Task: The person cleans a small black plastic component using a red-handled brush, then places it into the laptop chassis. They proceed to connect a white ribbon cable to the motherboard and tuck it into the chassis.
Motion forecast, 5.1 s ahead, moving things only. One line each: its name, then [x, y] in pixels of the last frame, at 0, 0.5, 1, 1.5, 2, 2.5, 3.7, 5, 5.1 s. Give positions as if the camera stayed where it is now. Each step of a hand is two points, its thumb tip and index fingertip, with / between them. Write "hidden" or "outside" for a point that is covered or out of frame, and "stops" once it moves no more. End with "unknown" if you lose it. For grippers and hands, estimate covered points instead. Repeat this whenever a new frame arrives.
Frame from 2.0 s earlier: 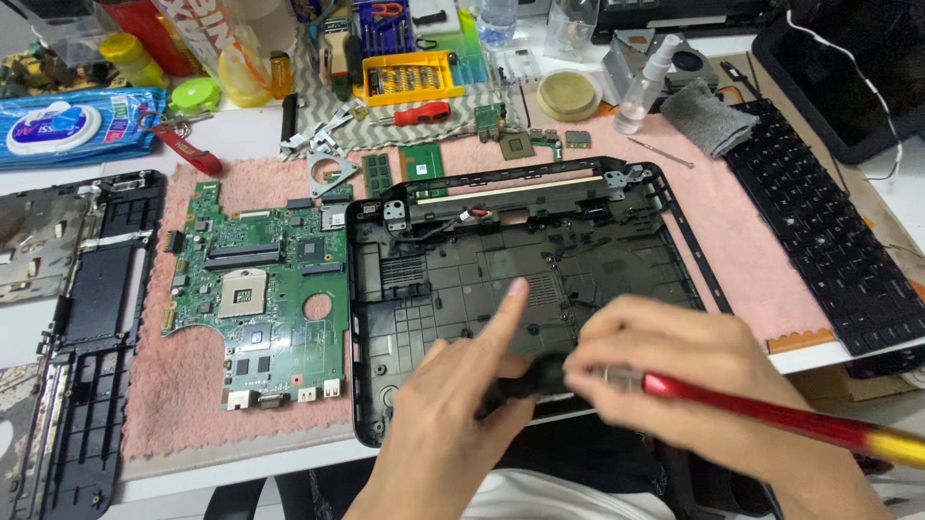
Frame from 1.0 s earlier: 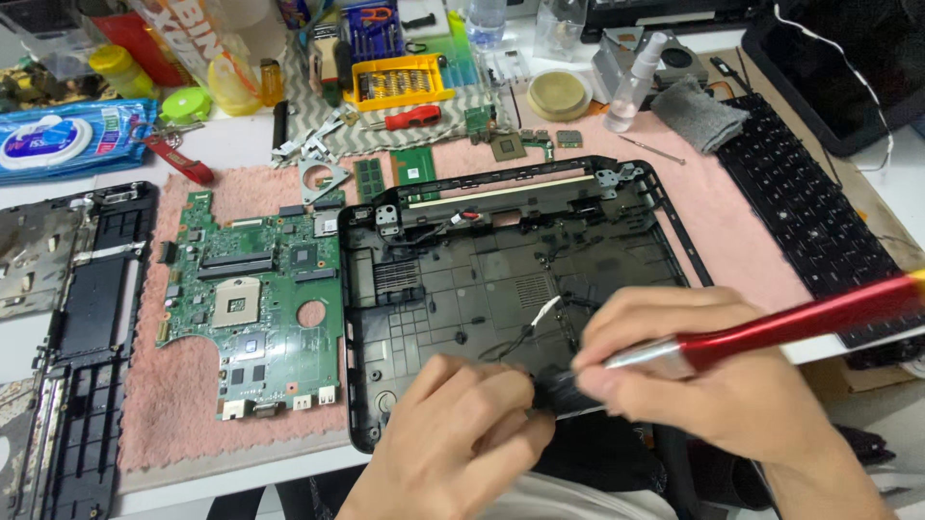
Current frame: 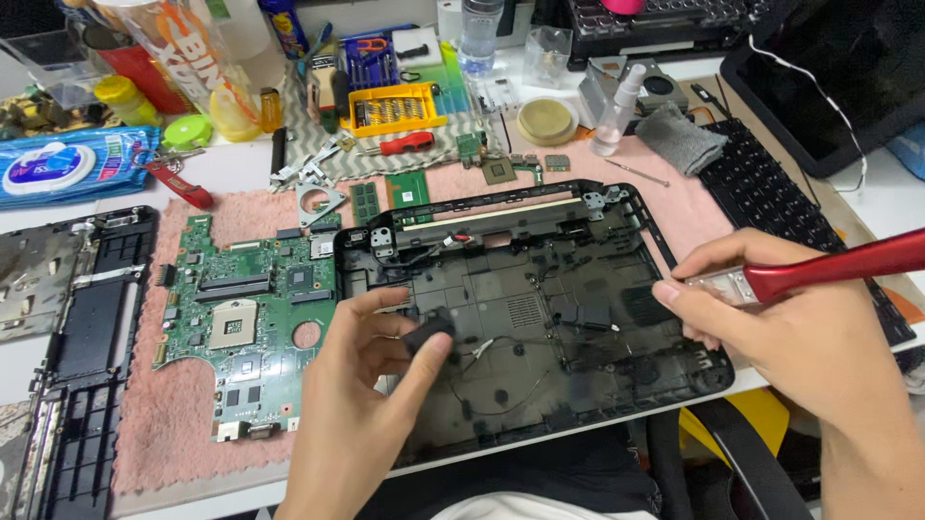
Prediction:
red-handled paintbrush: [802, 274] [817, 248] [884, 245] [856, 249] [848, 263] [903, 405] [809, 467] [798, 443] [789, 436]
small black laptop speaker: [429, 332] [426, 358] stops
small black laptop speaker: [593, 315] [593, 315] [578, 304] [578, 302] [600, 318] [564, 328] [585, 365] [595, 379] [578, 372]
left hand: [441, 343]/[409, 303] [544, 337]/[552, 291] [522, 298]/[534, 306] [577, 310]/[539, 268] [592, 339]/[574, 312] [586, 346]/[558, 320] [586, 407]/[568, 325] [565, 371]/[586, 341] [568, 374]/[584, 327]
right hand: [662, 291]/[679, 287] [678, 288]/[689, 284] [734, 277]/[738, 275] [705, 280]/[720, 282] [691, 296]/[688, 274] [692, 371]/[696, 346] [624, 410]/[615, 392] [622, 393]/[611, 382] [621, 378]/[616, 367]

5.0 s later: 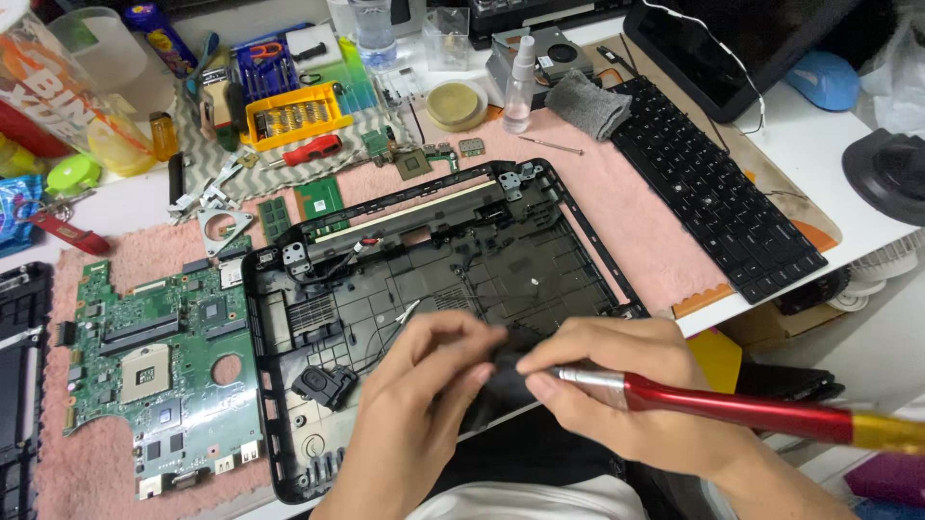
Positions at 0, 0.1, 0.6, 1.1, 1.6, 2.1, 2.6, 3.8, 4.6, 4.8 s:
red-handled paintbrush: [694, 403] [689, 395] [692, 369] [678, 385] [675, 408] [652, 426] [671, 442] [661, 388] [670, 390] [672, 391]
small black laptop speaker: [499, 373] [483, 369] [451, 371] [459, 361] [470, 365] [484, 396] [486, 381] [479, 373] [484, 367] [481, 355]
left hand: [484, 366]/[503, 331] [489, 367]/[499, 318] [470, 403]/[479, 341] [467, 387]/[466, 312] [499, 418]/[490, 300] [506, 440]/[498, 362] [508, 431]/[485, 342] [485, 410]/[479, 342] [522, 406]/[488, 331] [507, 397]/[483, 312]
right hand: [531, 381]/[522, 371] [533, 364]/[529, 354] [547, 348]/[541, 337] [531, 368]/[528, 355] [524, 368]/[517, 346] [509, 420]/[498, 401] [513, 425]/[507, 410] [520, 333]/[527, 333] [518, 365]/[524, 357] [520, 348]/[528, 337]

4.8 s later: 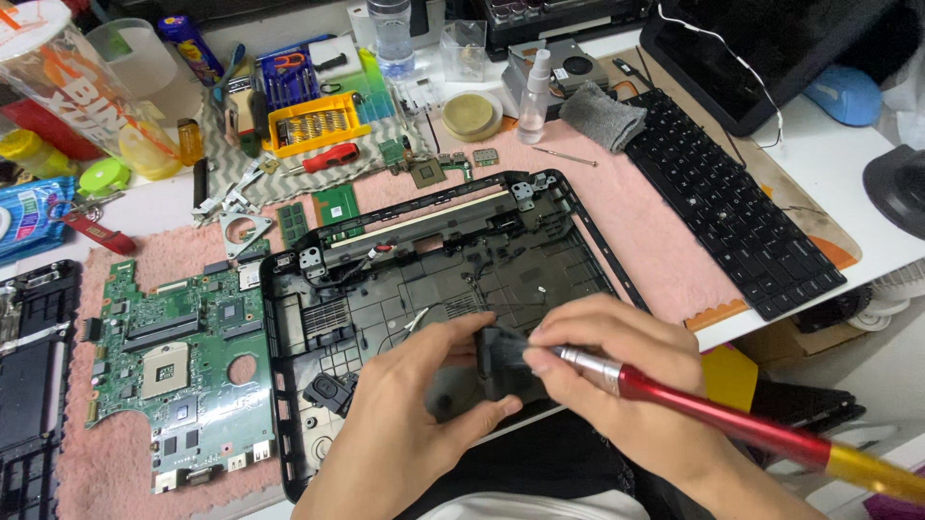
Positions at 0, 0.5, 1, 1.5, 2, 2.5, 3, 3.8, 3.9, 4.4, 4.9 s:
red-handled paintbrush: [682, 404] [684, 422] [696, 386] [693, 415] [675, 404] [686, 394] [697, 383] [700, 361] [702, 356] [706, 348] [707, 376]
small black laptop speaker: [491, 363] [495, 369] [496, 362] [495, 366] [489, 367] [483, 365] [477, 359] [486, 376] [489, 384] [498, 388] [496, 375]
left hand: [516, 405]/[494, 320] [523, 419]/[509, 329] [523, 408]/[508, 315] [523, 417]/[507, 321] [509, 406]/[499, 324] [509, 421]/[480, 324] [504, 413]/[470, 311] [516, 428]/[494, 328] [515, 443]/[502, 341] [523, 447]/[513, 339] [512, 421]/[504, 318]
right hand: [530, 357]/[538, 346] [525, 380]/[531, 364] [542, 357]/[544, 356] [533, 383]/[536, 373] [522, 384]/[527, 377] [524, 387]/[526, 370] [530, 393]/[535, 386] [542, 374]/[547, 384] [541, 368]/[542, 380] [549, 377]/[549, 385] [545, 361]/[547, 363]

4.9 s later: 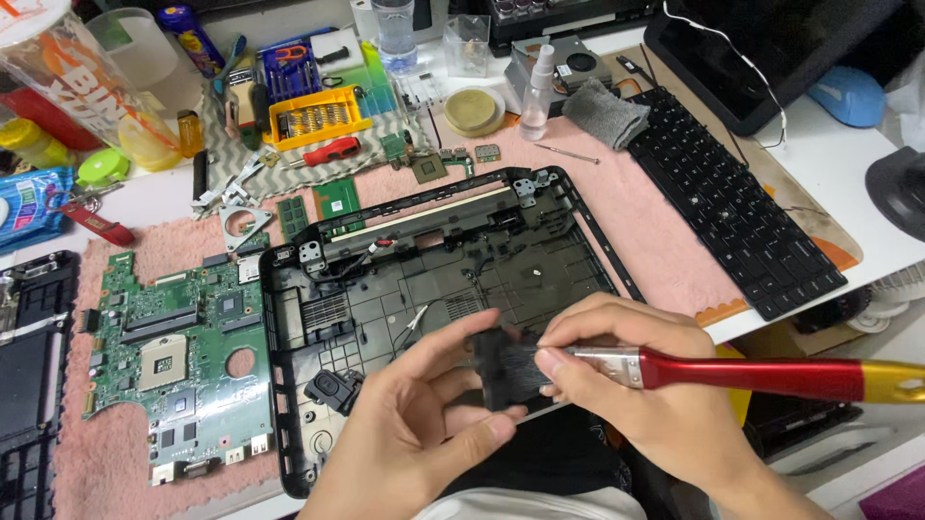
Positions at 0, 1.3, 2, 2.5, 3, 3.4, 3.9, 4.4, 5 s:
red-handled paintbrush: [708, 373] [663, 418] [660, 424] [667, 416] [677, 406] [710, 341] [723, 208] [652, 206] [622, 184]
small black laptop speaker: [332, 390] [332, 390] [332, 390] [332, 390] [332, 390] [332, 390] [332, 390] [291, 390] [245, 391]
small black laptop speaker: [496, 370] [483, 391] [495, 389] [504, 384] [502, 377] [479, 358] [427, 306] [383, 415] [221, 474]
left hand: [511, 416]/[504, 313] [513, 408]/[498, 299] [511, 408]/[515, 294] [491, 408]/[517, 288] [495, 397]/[500, 284] [502, 377]/[452, 264] [438, 318]/[425, 262] [378, 431]/[396, 423] [186, 510]/[245, 499]
right hand: [545, 357]/[547, 359] [521, 392]/[518, 380] [513, 386]/[520, 378] [516, 401]/[514, 391] [533, 369]/[535, 362] [576, 306]/[572, 300] [691, 210]/[695, 229] [676, 250]/[680, 209] [331, 371]/[311, 353]

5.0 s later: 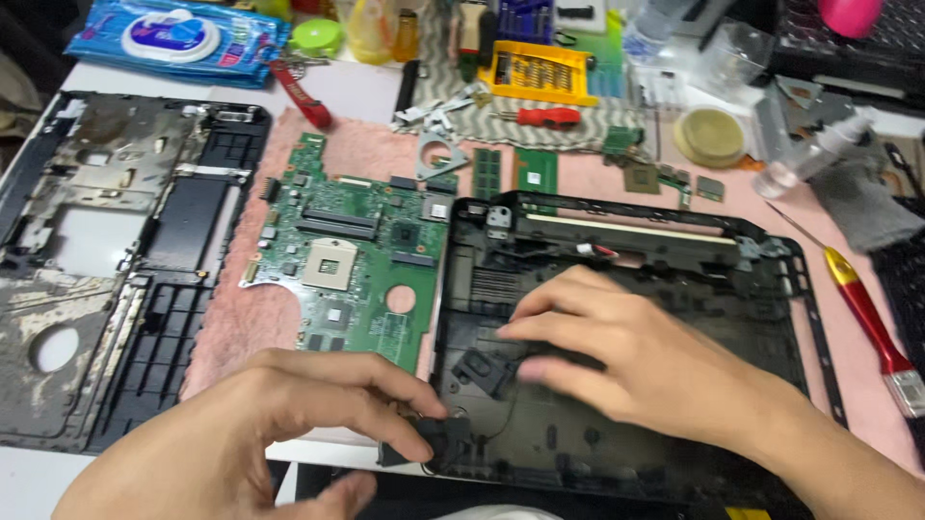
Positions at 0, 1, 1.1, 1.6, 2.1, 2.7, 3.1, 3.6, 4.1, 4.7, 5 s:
small black laptop speaker: [487, 371] [848, 339] [884, 364] [758, 301] [744, 304] [651, 325] [679, 329] [757, 368] outside [820, 302] [736, 316]
small black laptop speaker: [426, 441] [339, 285] [343, 279] [505, 273] [548, 258] [815, 147] [650, 163] [628, 159] [466, 189] [489, 259] [480, 245]
left hand: [393, 467]/[441, 478] [331, 331]/[327, 295] [336, 321]/[334, 264] [521, 288]/[529, 264] [570, 270]/[567, 254] [826, 169]/[832, 133] [645, 184]/[661, 149] [627, 180]/[633, 149] [459, 219]/[459, 146] [473, 279]/[498, 209] [464, 263]/[486, 200]
right hand: [526, 368]/[503, 335] [819, 325]/[799, 336] [836, 359]/[828, 367] [749, 314]/[738, 288] [759, 313]/[744, 291] [678, 321]/[663, 295] [803, 256]/[693, 237] [820, 383]/[740, 364] outside [820, 300]/[797, 269] [760, 322]/[755, 288]

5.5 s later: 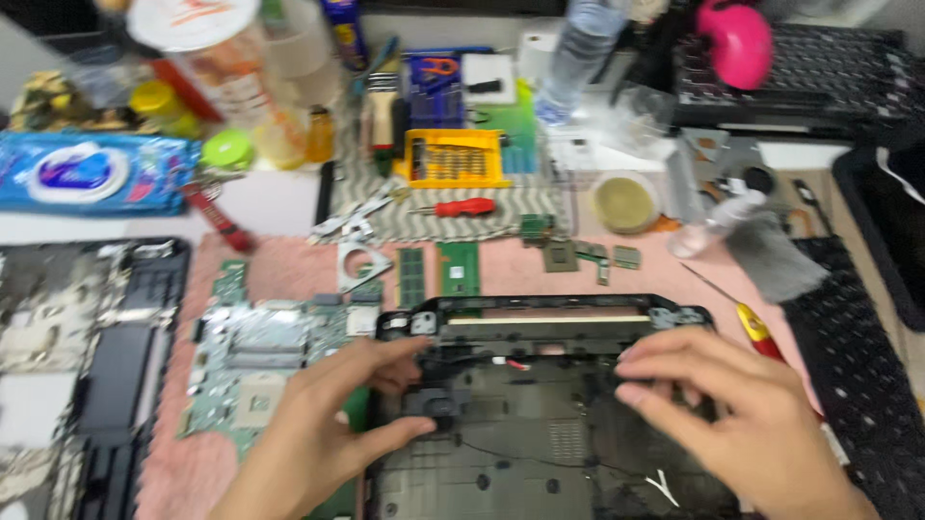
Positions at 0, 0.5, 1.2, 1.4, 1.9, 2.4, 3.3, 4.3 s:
small black laptop speaker: [636, 387] [654, 372] stops
small black laptop speaker: [434, 406] [408, 419] [387, 344] [393, 344] [398, 335] [400, 338] [404, 338] [417, 344]
left hand: [428, 422]/[427, 340] [394, 440]/[399, 371] [363, 361]/[348, 337] [370, 353]/[361, 302] [380, 350]/[363, 288] [371, 339]/[351, 285] [382, 335]/[387, 324] [394, 353]/[393, 339]
right hand: [625, 395]/[626, 383] [449, 434]/[437, 417] [432, 364]/[419, 350] [434, 364]/[420, 345] [445, 349]/[426, 336] [447, 353]/[426, 339] [431, 358]/[424, 336] [458, 358]/[438, 344]

